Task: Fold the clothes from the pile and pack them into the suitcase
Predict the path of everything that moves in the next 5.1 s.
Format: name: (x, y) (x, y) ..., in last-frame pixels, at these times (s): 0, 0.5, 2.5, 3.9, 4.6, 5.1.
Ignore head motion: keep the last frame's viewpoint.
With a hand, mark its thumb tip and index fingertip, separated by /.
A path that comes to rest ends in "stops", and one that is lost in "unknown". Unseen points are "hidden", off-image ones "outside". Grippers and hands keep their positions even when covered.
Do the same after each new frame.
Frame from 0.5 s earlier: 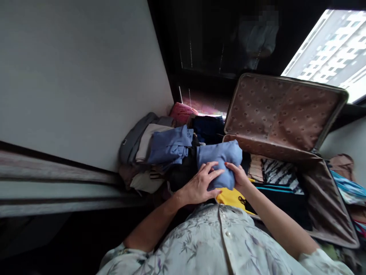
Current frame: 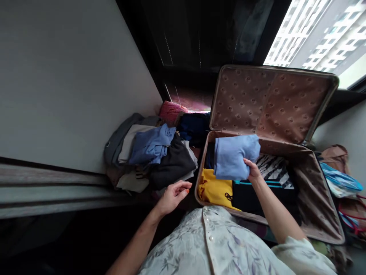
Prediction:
folded periwinkle-blue garment: (236, 156) (219, 156) stops
folded light blue garment: (152, 145) (152, 145) (123, 130) (216, 186) (219, 187) (219, 187)
left hand: (190, 191)/(192, 187) (181, 202)/(181, 199) (114, 109)/(118, 112) (191, 201)/(192, 197) (161, 171)/(159, 163) (144, 155)/(145, 149)
right hand: (241, 159)/(237, 160) (224, 163)/(229, 156) (220, 161)/(216, 158) (226, 191)/(228, 184) (209, 193)/(201, 180) (208, 182)/(206, 176)

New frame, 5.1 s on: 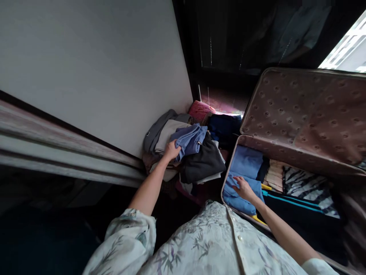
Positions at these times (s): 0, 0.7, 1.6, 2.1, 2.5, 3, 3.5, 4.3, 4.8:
folded periwinkle-blue garment: (189, 141) (233, 175) (289, 172) (276, 172) (279, 172) stops
folded blue garment: hidden (188, 140) (188, 140) (188, 140) (188, 140) (188, 140) (187, 132) (249, 175) (285, 195)
left hand: (179, 147)/(179, 142) (243, 216)/(247, 199) (248, 203)/(250, 202) (245, 197)/(248, 195) (245, 195)/(248, 193) (213, 157)/(211, 148) (183, 130)/(182, 128) (229, 166)/(227, 162) (266, 194)/(267, 190)
right hand: (234, 186)/(231, 178) (237, 182)/(241, 180) (294, 177)/(291, 174) (284, 178)/(284, 173) (281, 173)/(289, 165) (263, 176)/(264, 169) (263, 174)/(264, 168) (258, 184)/(256, 180) (307, 206)/(305, 194)

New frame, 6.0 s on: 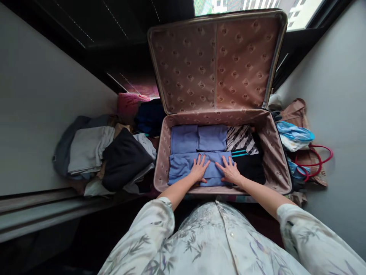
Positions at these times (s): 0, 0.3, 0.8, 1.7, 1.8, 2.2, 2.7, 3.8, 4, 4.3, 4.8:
folded charcoal shorts: (126, 159) (126, 159) (126, 159) (131, 157) (131, 156) (138, 152) (144, 160) (196, 178) (217, 169) (244, 140) (244, 140)
left hand: (205, 182)/(210, 161) (206, 182)/(211, 161) (187, 174)/(189, 164) unknown
right hand: (223, 179)/(217, 162) (222, 180)/(215, 163) (224, 177)/(216, 164) (180, 172)/(180, 165) (178, 173)/(178, 165) (165, 172)/(171, 153) (145, 167)/(148, 149) (203, 172)/(205, 166) (225, 165)/(227, 161) (255, 137)/(257, 132) (230, 146)/(234, 135)

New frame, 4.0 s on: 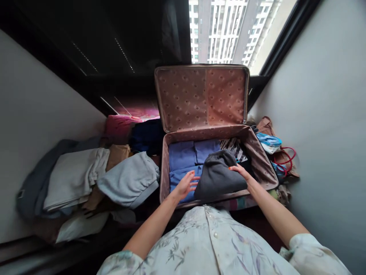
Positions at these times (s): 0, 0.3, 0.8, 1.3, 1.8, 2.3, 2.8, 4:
folded charcoal shorts: (220, 176) (235, 149) stops
folded light gray shorts: (129, 180) (129, 180) (129, 180) (129, 180) (135, 179) (134, 182) (159, 175) (241, 172)
left hand: (194, 173)/(196, 173) (194, 175)/(195, 175) (196, 183)/(194, 186) (149, 187)/(144, 182) (131, 184)/(121, 191) (134, 181)/(131, 183) (136, 186)/(142, 180) (241, 181)/(229, 168)
right hand: (229, 168)/(228, 166) (244, 145)/(244, 142) (224, 156)/(226, 146) (227, 152)/(229, 149) (214, 174)/(213, 169) (192, 179)/(190, 173) (184, 159)/(173, 166) (254, 177)/(254, 170)

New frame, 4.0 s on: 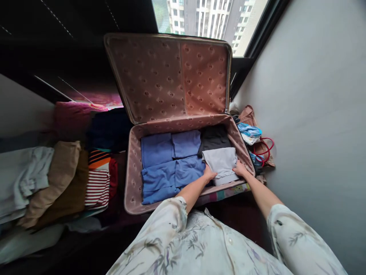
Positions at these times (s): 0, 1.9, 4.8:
left hand: (220, 175)/(209, 162) (213, 183)/(218, 172) (10, 190)/outside
right hand: (234, 170)/(235, 163) (231, 173)/(227, 158) (180, 185)/(186, 180)

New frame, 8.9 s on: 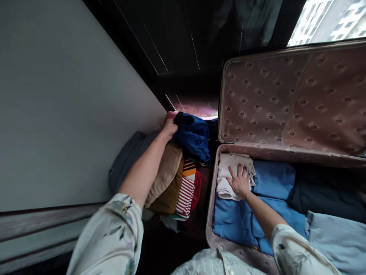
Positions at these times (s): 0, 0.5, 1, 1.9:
folded royal-blue shorts: hidden (224, 197) (252, 242) (276, 180)
right hand: (228, 178)/(230, 167) (235, 187)/(220, 185) (266, 236)/(262, 238) (296, 195)/(300, 184)

